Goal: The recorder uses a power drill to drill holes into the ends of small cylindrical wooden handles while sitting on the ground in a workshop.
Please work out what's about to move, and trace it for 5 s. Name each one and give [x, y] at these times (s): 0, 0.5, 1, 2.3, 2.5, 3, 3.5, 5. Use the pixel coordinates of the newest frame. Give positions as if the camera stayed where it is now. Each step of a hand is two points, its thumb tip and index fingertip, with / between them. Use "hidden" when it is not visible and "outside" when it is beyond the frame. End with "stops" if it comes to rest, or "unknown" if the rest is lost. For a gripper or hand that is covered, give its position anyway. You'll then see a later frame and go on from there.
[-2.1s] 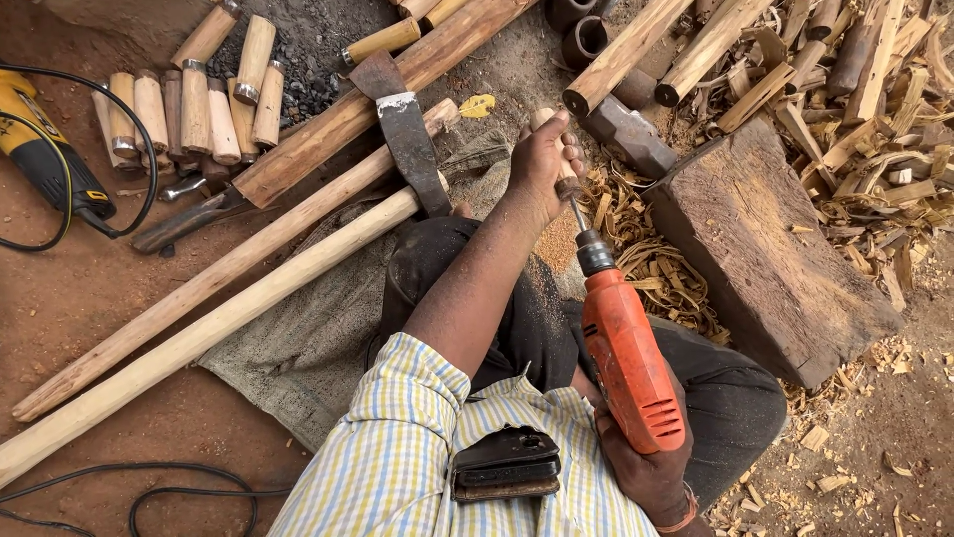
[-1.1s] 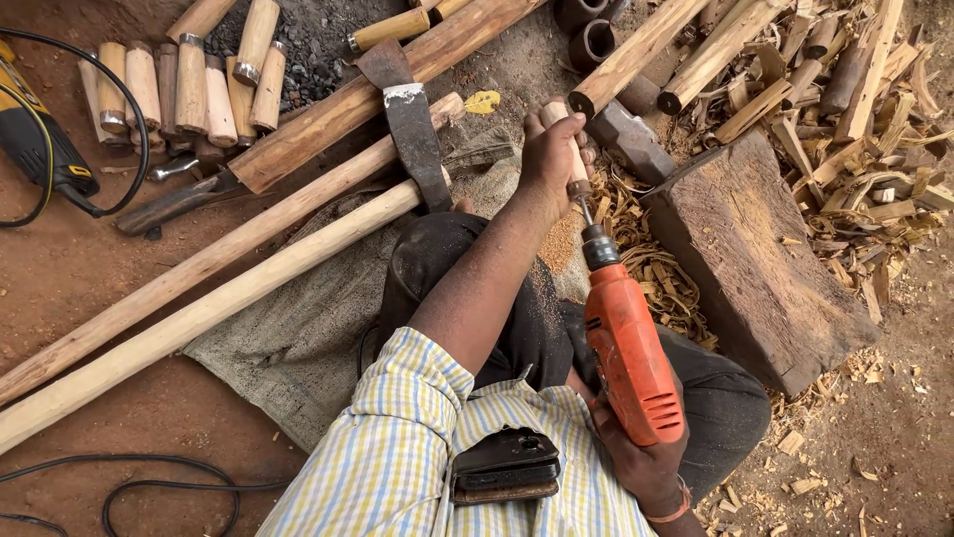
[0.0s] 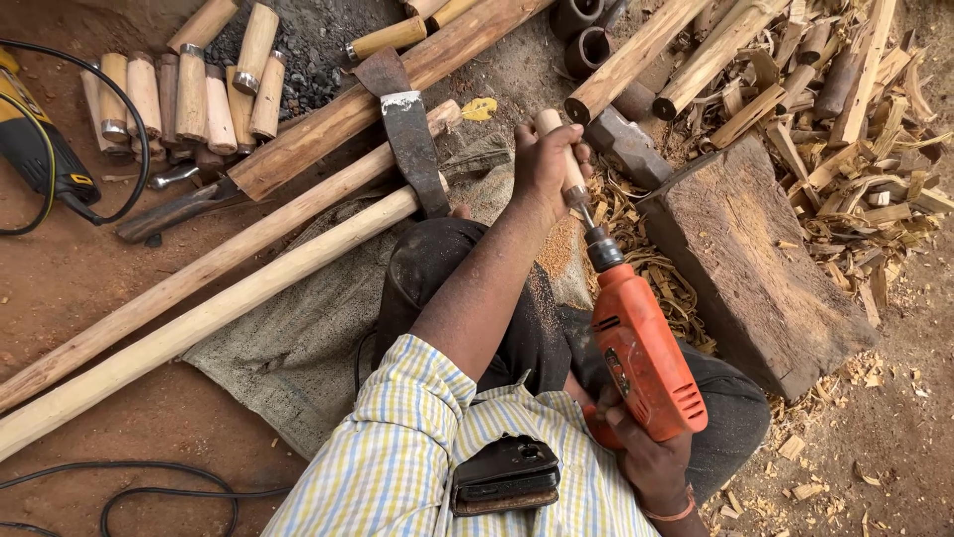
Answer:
orange power drill: [638, 343] [625, 346] [620, 368] [633, 347] [631, 347] [630, 350] [621, 336] [618, 302]
left hand: [577, 128]/[552, 119] [572, 121]/[558, 118] [581, 132]/[561, 122] [575, 112]/[561, 106] [576, 109]/[565, 108] [580, 113]/[566, 107] [583, 119]/[568, 113] [555, 117]/[538, 108]
right hand: [614, 414]/[621, 384] [600, 418]/[614, 389] [593, 437]/[608, 402] [607, 423]/[618, 388] [606, 422]/[618, 388] [601, 419]/[611, 388] [595, 401]/[622, 362] [604, 372]/[616, 320]

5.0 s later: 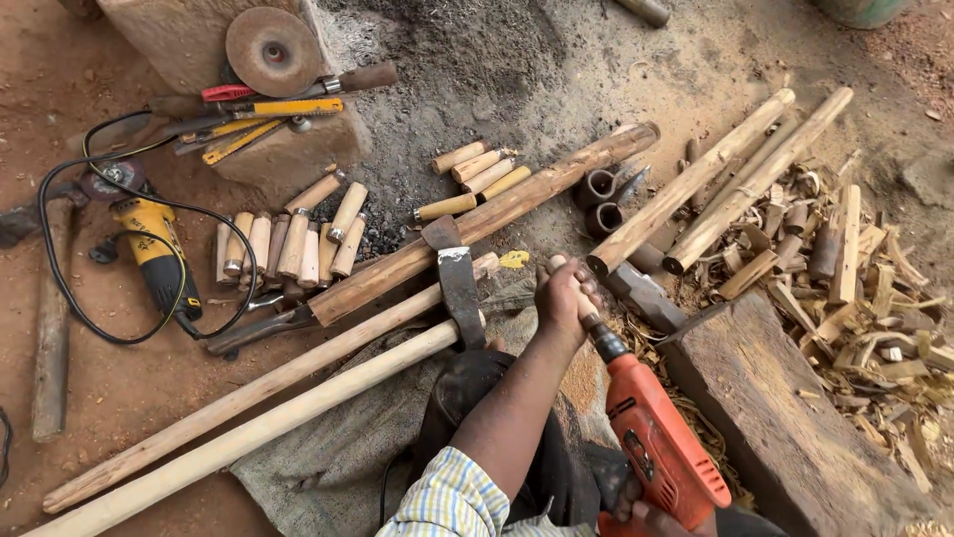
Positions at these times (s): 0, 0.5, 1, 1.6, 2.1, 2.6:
orange power drill: [653, 433] [657, 443] [655, 442] [660, 430] [664, 415] [708, 410]
short pale wooden handle with metal ferrule: [575, 292] [578, 287] [584, 286] [576, 284] [540, 231] [558, 242]
left hand: [582, 263]/[566, 255] [587, 255]/[573, 250] [593, 259]/[579, 249] [586, 258]/[565, 246] [547, 204]/[532, 203] [572, 256]/[563, 235]
right hand: [646, 510]/[654, 453] [642, 530]/[649, 483] [634, 526]/[638, 503] [654, 506]/[640, 463] [668, 481]/[661, 428] [698, 456]/[688, 419]

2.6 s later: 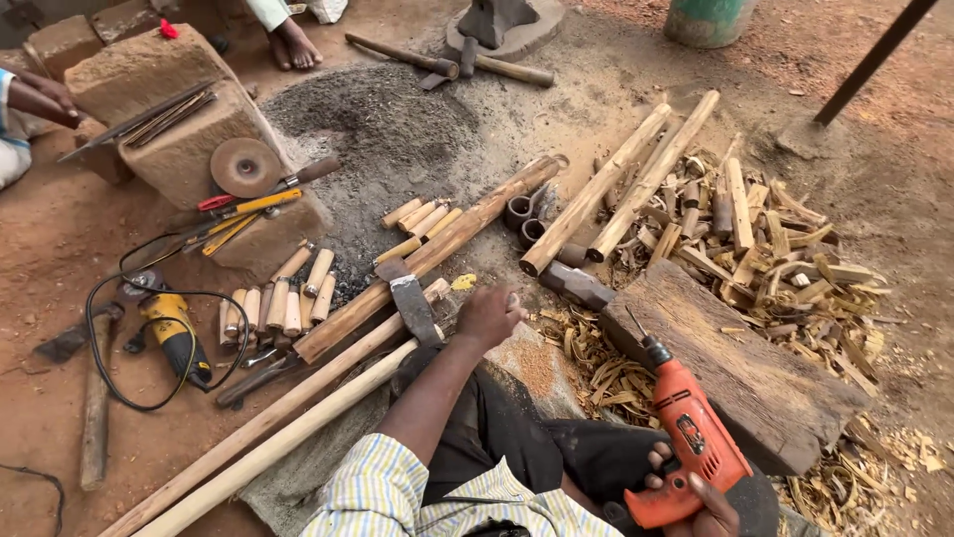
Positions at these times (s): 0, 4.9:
short pale wooden handle with metal ferrule: [507, 307] [520, 328]
left hand: [520, 315]/[509, 301] [533, 338]/[522, 316]

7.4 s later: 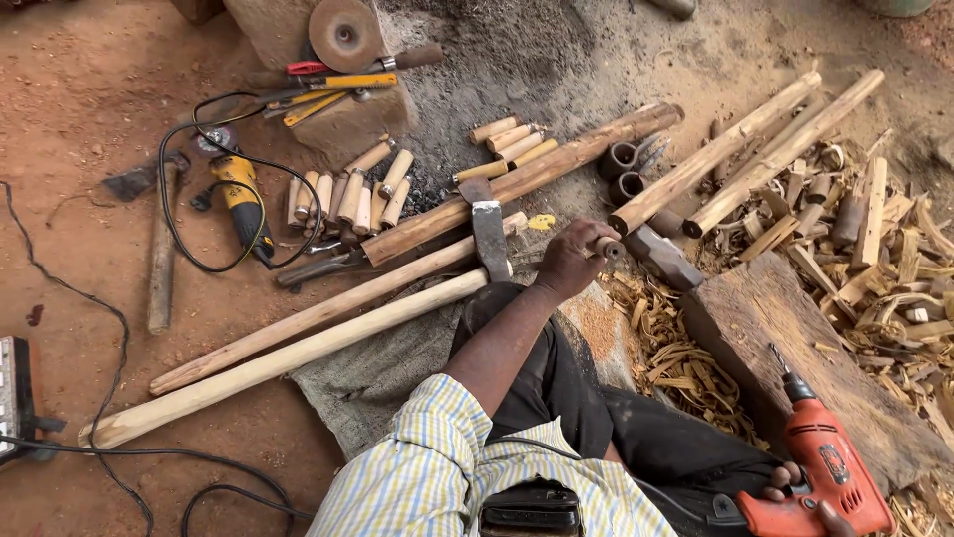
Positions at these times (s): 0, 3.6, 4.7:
orange power drill: [830, 462] [744, 418] [691, 428]
short pale wooden handle with metal ferrule: [604, 246] [571, 254] [575, 269]
left hand: [614, 250]/[613, 236] [560, 219]/[577, 230] [554, 242]/[573, 247]
right hand: [823, 492]/[800, 459] [730, 489]/[734, 444] [688, 502]/[696, 448]

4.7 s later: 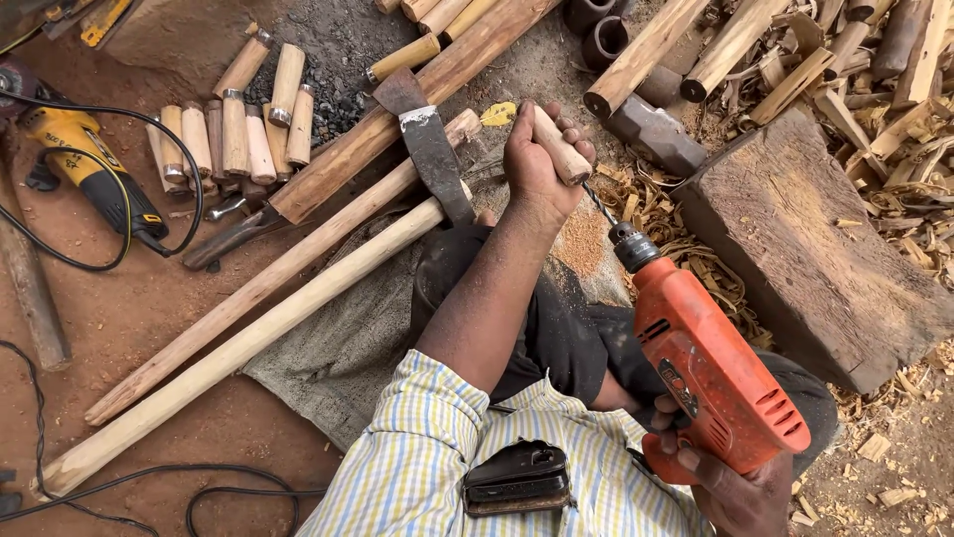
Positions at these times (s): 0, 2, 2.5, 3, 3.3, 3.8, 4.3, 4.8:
orange power drill: [704, 355] hidden [673, 388] stops
short pale wooden handle with metal ferrule: [555, 143] [607, 148] [582, 172] stops
left hand: [523, 106]/[551, 110] [593, 99]/[610, 115] [564, 127]/[584, 139] [566, 131]/[585, 144] [567, 133]/[585, 145] [576, 133]/[590, 148] stops

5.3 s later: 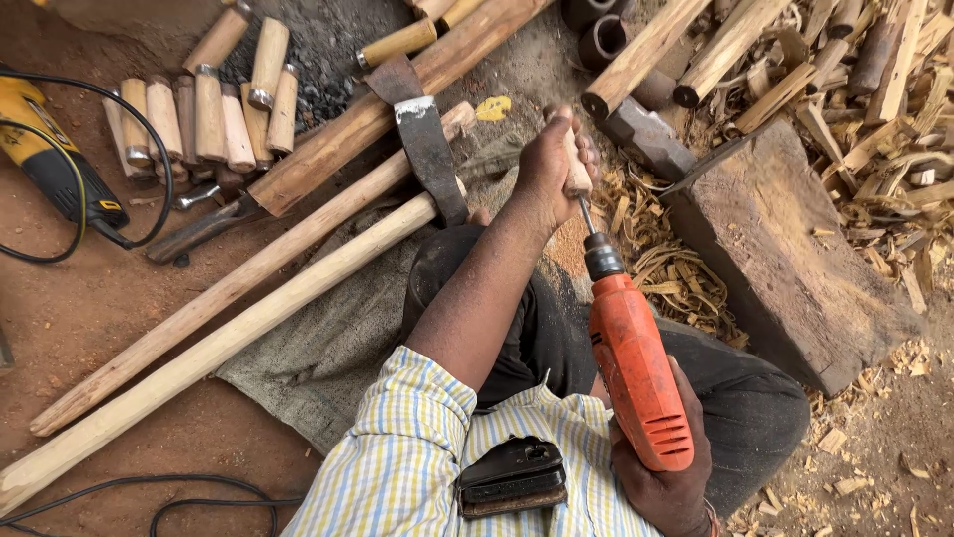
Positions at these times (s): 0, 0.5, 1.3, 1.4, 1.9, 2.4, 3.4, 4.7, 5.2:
orange power drill: [634, 361] [672, 401] [626, 369] [625, 370] [629, 360] [640, 355] [645, 342] [635, 356] [660, 336]
short pale wooden handle with metal ferrule: [569, 152] [599, 206] [584, 171] [584, 169] [588, 169] [591, 168] [593, 170] [594, 170] [587, 163]
left hand: [565, 109]/[575, 126] [598, 164]/[607, 180] [594, 142]/[592, 150] [594, 140]/[591, 148] [598, 142]/[597, 149] [606, 137]/[603, 143] [605, 147]/[603, 150] [617, 154]/[605, 149] [598, 129]/[591, 132]
right hand: [620, 436]/[672, 375] [621, 390]/[666, 338] [610, 434]/[662, 374] [608, 434]/[664, 377] [611, 423]/[661, 366] [618, 415]/[661, 366] [620, 408]/[643, 371] [615, 412]/[654, 363] [632, 413]/[643, 370]

